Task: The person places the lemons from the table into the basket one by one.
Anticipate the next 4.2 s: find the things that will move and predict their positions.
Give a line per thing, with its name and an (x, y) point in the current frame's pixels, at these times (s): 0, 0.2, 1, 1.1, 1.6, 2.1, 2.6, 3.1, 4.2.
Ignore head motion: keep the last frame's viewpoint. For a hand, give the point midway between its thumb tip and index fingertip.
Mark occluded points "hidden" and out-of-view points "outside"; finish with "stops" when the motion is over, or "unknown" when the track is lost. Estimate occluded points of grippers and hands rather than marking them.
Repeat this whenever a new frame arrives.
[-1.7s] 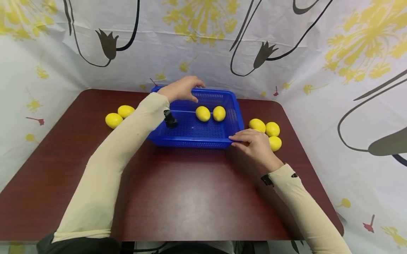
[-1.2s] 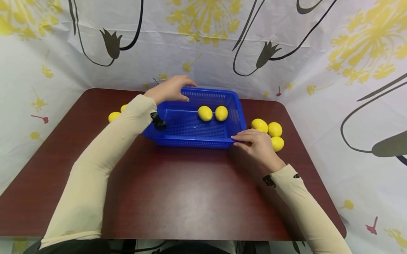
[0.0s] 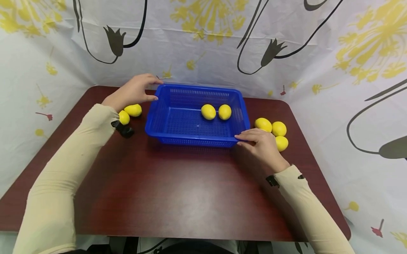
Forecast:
left hand: (164, 92) (158, 93) (138, 101) (136, 102) (130, 109) (129, 116) (127, 117) (129, 118) (127, 122)

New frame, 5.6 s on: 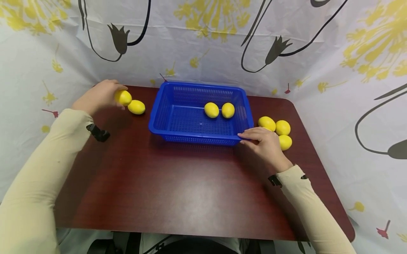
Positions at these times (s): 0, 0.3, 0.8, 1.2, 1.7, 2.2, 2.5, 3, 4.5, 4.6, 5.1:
yellow lemon: (123, 98) (127, 95) (139, 87) (150, 83) (164, 82) (181, 84) (188, 87) (196, 94) (203, 108) stops
left hand: (129, 100) (133, 96) (145, 89) (157, 85) (171, 84) (187, 87) (194, 90) (202, 96) (208, 110) stops

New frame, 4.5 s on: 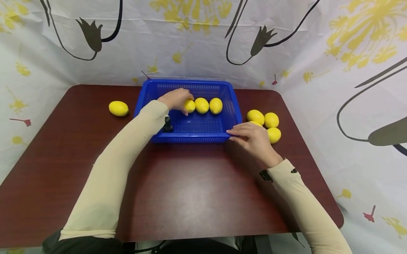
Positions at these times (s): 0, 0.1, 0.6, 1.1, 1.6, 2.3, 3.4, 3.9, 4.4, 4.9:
left hand: (195, 107) (195, 107) (195, 108) (194, 107) (192, 105) (190, 94) (168, 86) (156, 85) (141, 86) (128, 91)

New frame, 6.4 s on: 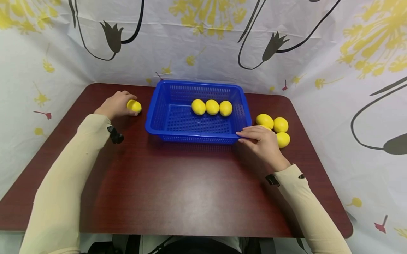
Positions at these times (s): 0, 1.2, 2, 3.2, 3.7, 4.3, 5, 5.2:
yellow lemon: (134, 107) (134, 110) (133, 107) (135, 89) (148, 85) (166, 84) (178, 88) (181, 89)
left hand: (140, 106) (141, 112) (139, 109) (142, 91) (155, 87) (172, 85) (184, 90) (187, 91)

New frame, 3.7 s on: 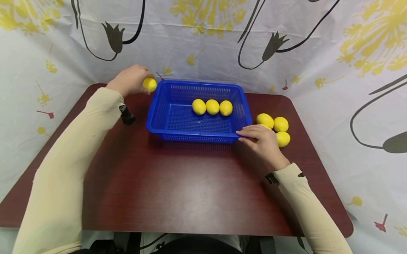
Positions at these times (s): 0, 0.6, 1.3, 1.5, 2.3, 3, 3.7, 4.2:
yellow lemon: (149, 85) (166, 84) (179, 88) (181, 89) (187, 97) (188, 101) (187, 105) (187, 105)
left hand: (156, 87) (173, 85) (184, 90) (187, 91) (194, 99) (194, 103) (192, 106) (192, 107)

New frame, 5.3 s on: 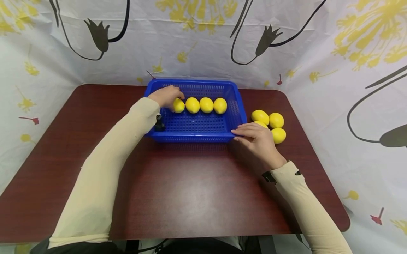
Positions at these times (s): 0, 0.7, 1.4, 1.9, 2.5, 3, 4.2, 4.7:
left hand: (183, 105) (180, 99) (176, 94) (168, 91) (155, 94) (146, 102) (147, 129) (148, 133)

